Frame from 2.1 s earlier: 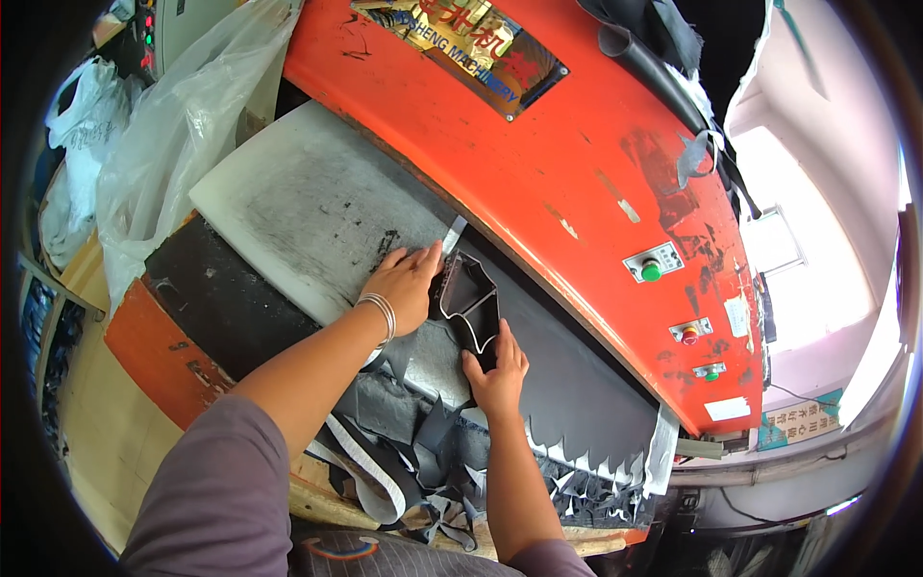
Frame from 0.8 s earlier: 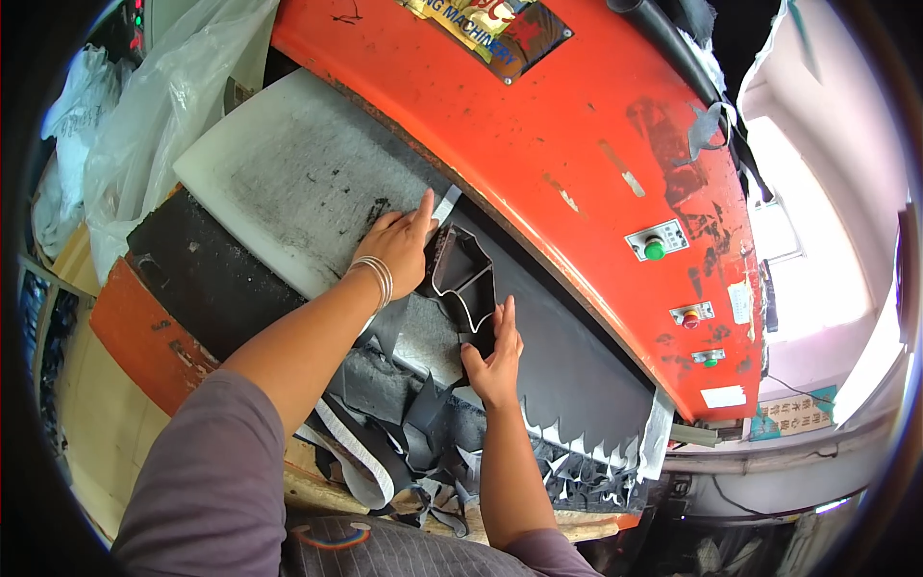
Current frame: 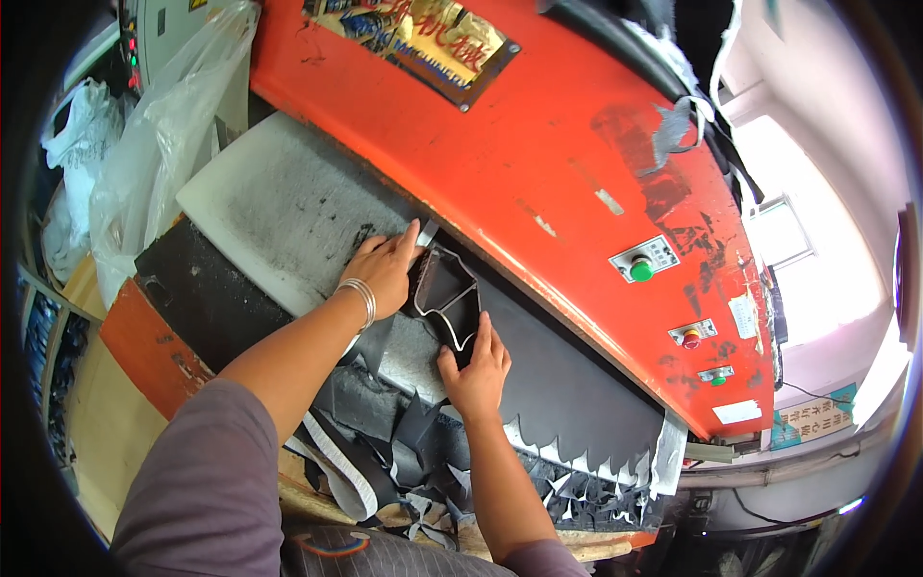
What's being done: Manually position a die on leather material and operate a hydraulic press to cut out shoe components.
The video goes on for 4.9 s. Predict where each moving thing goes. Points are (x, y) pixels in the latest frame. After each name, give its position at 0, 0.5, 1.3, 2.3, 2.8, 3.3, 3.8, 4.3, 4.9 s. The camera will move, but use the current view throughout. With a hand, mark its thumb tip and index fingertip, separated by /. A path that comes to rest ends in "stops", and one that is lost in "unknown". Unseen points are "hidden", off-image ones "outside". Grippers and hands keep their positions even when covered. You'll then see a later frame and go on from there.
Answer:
metal cutting die: (447, 296) (459, 317) (459, 317) (459, 317) (451, 396) (517, 399) (530, 384) stops
large black leather sheet: (555, 382) (555, 382) (555, 382) (555, 382) (555, 382) (555, 382) (566, 391) (562, 386) (578, 406)
left hand: (400, 270)/(412, 220) (436, 295)/(434, 272) (556, 435)/(522, 436) (421, 379)/(415, 356) (453, 352)/(446, 334) (405, 377)/(381, 367) (485, 321)/(469, 326) (487, 307)/(470, 300) (460, 321)/(469, 294)
right hand: (447, 352)/(489, 315) (570, 422)/(607, 397) (702, 430)/(709, 422) (456, 408)/(481, 362) (434, 419)/(446, 385) (487, 425)/(513, 402) (589, 410)/(611, 408) (585, 426)/(605, 422) (522, 411)/(560, 381)

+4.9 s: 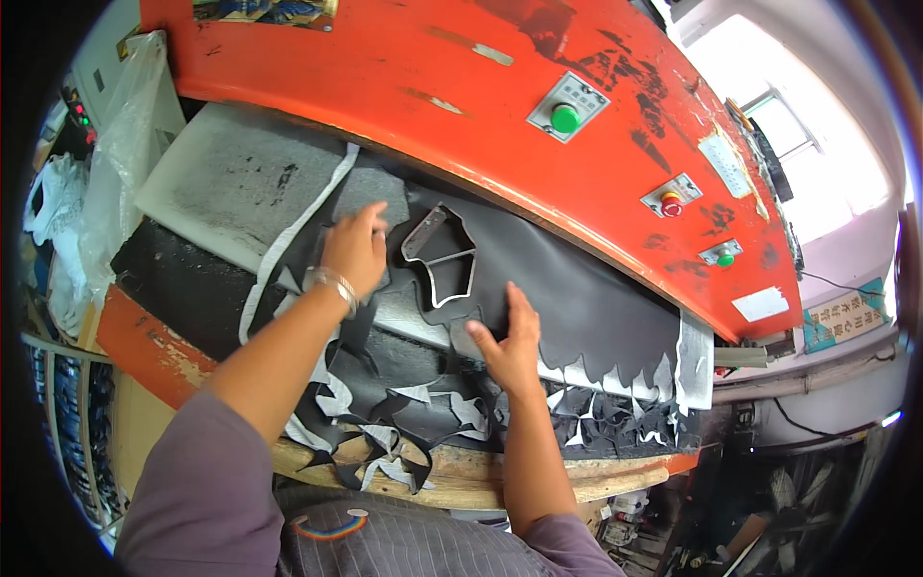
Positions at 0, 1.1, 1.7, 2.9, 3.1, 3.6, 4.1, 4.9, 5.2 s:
metal cutting die: (441, 258) (420, 266) (434, 295) hidden hidden (418, 267) (416, 409) (485, 293) (494, 302)
white cutting board: (238, 180) (238, 180) (238, 180) (174, 240) (184, 225) (225, 192) stops
cut leather piece: hidden (289, 345) (289, 345) (289, 345) (289, 345) (306, 355) (354, 327) (422, 287) (416, 300)
cut leather piece: hidden hidden hidden hidden hidden hidden (355, 430) (435, 282) (434, 286)
left hand: (380, 235)/(382, 206) (377, 311)/(361, 259) (375, 300)/(362, 257) (424, 472)/(405, 469) (424, 473)/(405, 469) (318, 363)/(286, 327) (349, 423)/(352, 386) (407, 283)/(397, 244) (408, 282)/(414, 238)
right hand: (470, 325)/(512, 285) (421, 325)/(446, 302) (493, 346)/(541, 300) (423, 499)/(433, 470) (424, 499)/(435, 469) (407, 304)/(444, 255) (405, 434)/(415, 390) (469, 325)/(495, 287) (483, 353)/(524, 311)

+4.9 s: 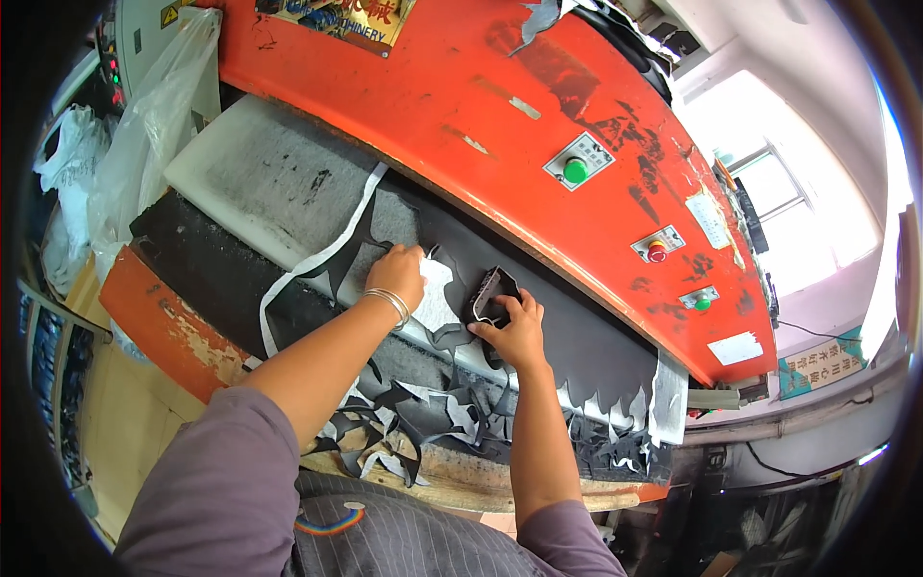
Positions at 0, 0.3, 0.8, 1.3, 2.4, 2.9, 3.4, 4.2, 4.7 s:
metal cutting die: (492, 303) (499, 311) (502, 315) (495, 322) (507, 329) hidden hidden hidden (519, 321)
white cutting board: (271, 173) (271, 173) (271, 173) (271, 173) (271, 173) (271, 173) (264, 182) (251, 198) (275, 174)
orange and black sliding table: (180, 296) (180, 296) (180, 296) (180, 296) (180, 296) (180, 296) (180, 296) (216, 284) (196, 316)
cut leather piece: (434, 294) (427, 306) (401, 438) (418, 410) stops
cut leather piece: (450, 288) (449, 291) (421, 432) (446, 445) stops
left hand: (423, 288)/(418, 252) (425, 286)/(434, 249) (402, 420)/(389, 398) (452, 355)/(452, 299) (445, 331)/(446, 288) (662, 303)/(634, 311) (632, 284)/(604, 294) (502, 465)/(485, 460) (490, 330)/(478, 315)
right hand: (473, 331)/(498, 301) (484, 357)/(522, 323) (488, 359)/(514, 337) (484, 371)/(528, 345) (519, 380)/(559, 357) (755, 369)/(759, 371) (749, 359)/(758, 362) (502, 484)/(508, 462) (493, 351)/(521, 307)

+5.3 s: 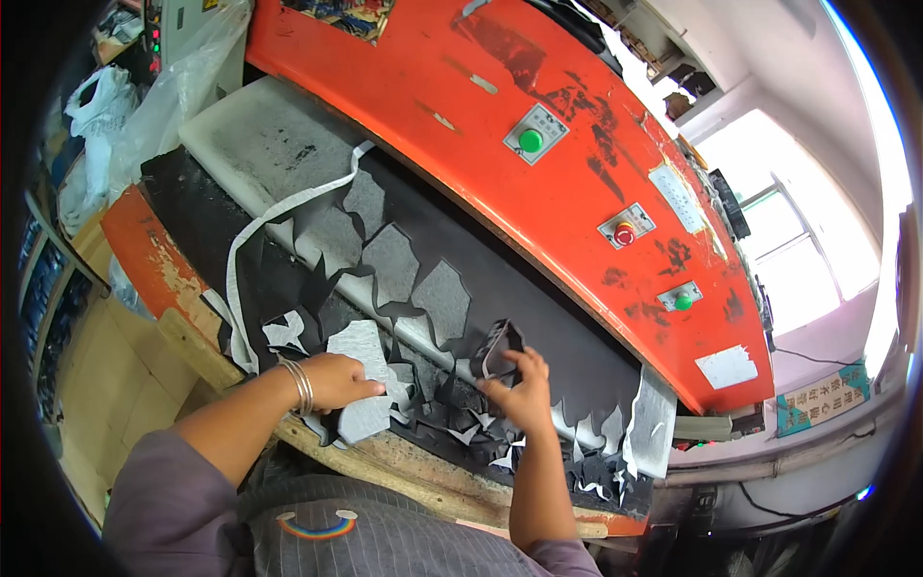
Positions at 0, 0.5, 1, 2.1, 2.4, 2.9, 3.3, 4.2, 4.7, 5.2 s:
metal cutting die: (499, 353) (502, 335) (508, 329) (493, 346) hidden hidden hidden (515, 428) (555, 365) (565, 366)
white cutting board: (270, 140) (270, 140) (270, 140) (270, 140) (270, 140) (270, 140) (235, 171) (292, 152) stops
orange and black sliding table: (176, 245) (176, 245) (176, 245) (176, 245) (176, 245) (176, 245) (174, 239) (194, 258) stops
cut leather piece: hidden hidden hidden hidden hidden hidden hidden (486, 412) (463, 445) (463, 445)
left hand: (382, 385)/(355, 395) (450, 348)/(462, 309) (454, 353)/(468, 308) (469, 336)/(475, 307) (532, 283)/(517, 285) (423, 505)/(409, 497) (426, 493)/(406, 485) (484, 399)/(461, 405) (499, 390)/(495, 364) (510, 383)/(517, 345)
right hand: (480, 388)/(506, 355) (481, 381)/(531, 350) (484, 383)/(530, 361) (590, 400)/(625, 386) (740, 401)/(759, 403) (426, 527)/(441, 502) (435, 521)/(445, 497) (494, 448)/(500, 424) (532, 385)/(556, 362) (534, 399)/(569, 378)

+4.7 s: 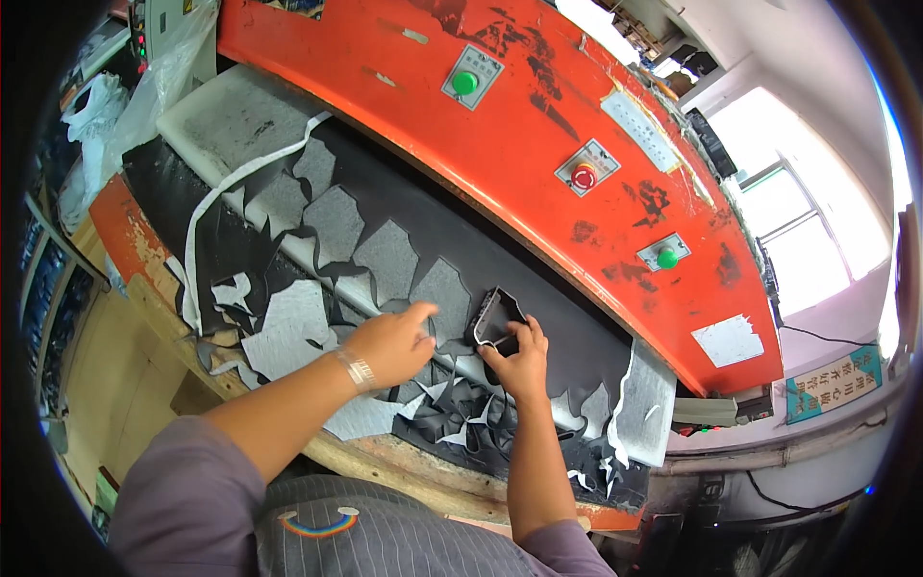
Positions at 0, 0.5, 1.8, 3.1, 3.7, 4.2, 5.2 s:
metal cutting die: (498, 320) (511, 323) hidden (511, 323) (555, 379) (553, 352) (540, 375)
cut leather piece: hidden hidden hidden hidden (435, 424) (432, 419) (425, 408)
left hand: (428, 349)/(426, 320) (454, 348)/(460, 302) (375, 195)/(354, 221) (481, 310)/(475, 303) (472, 400)/(467, 377) (505, 376)/(510, 332) (477, 317)/(477, 296)
right hand: (484, 352)/(514, 325) (489, 370)/(533, 346) (685, 366)/(722, 370) (484, 360)/(511, 338) (536, 404)/(553, 386) (532, 396)/(572, 368) (557, 400)/(600, 378)

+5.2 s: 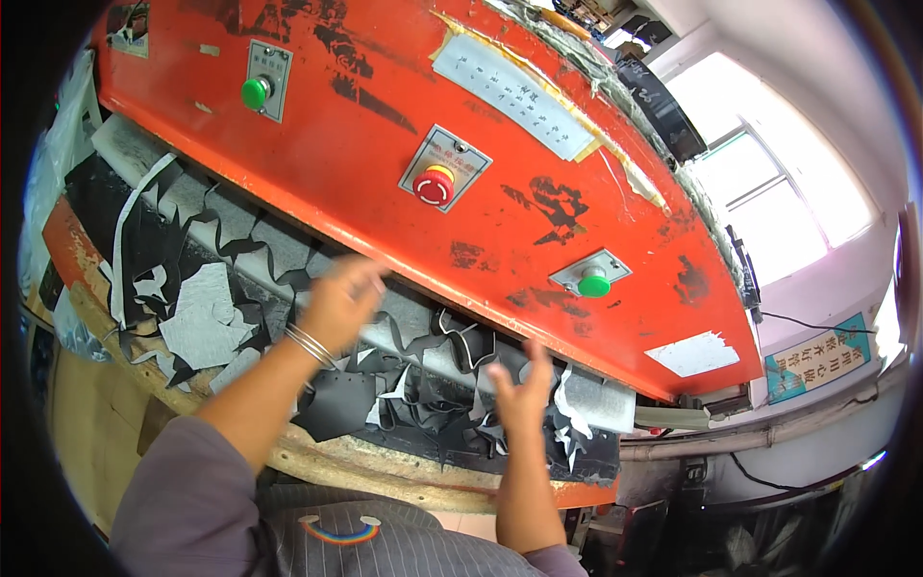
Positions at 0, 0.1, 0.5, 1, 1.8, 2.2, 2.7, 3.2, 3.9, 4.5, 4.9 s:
metal cutting die: (466, 339) hidden hidden hidden (502, 316) (538, 352) (547, 318) (548, 306) stops
white cutting board: (127, 147) (127, 147) (118, 169) (109, 191) (181, 105) stops
orange and black sliding table: (87, 245) (87, 245) (87, 245) (92, 264) (113, 234) stops
left hand: (371, 279)/(373, 256) (286, 177)/(292, 170) (331, 253)/(315, 273) (449, 483)/(437, 471) (481, 291)/(471, 292) (485, 400)/(474, 394) (513, 352)/(507, 304) (514, 339)/(511, 293) (518, 352)/(510, 305) (517, 352)/(510, 302) (520, 348)/(515, 297)
right hand: (489, 366)/(538, 338) (549, 341)/(584, 324) (532, 383)/(541, 378) (440, 504)/(458, 480) (492, 356)/(512, 325) (532, 379)/(544, 353) (532, 363)/(579, 329) (533, 351)/(574, 325) (534, 360)/(567, 338) (534, 361)/(578, 342) (535, 354)/(581, 334)

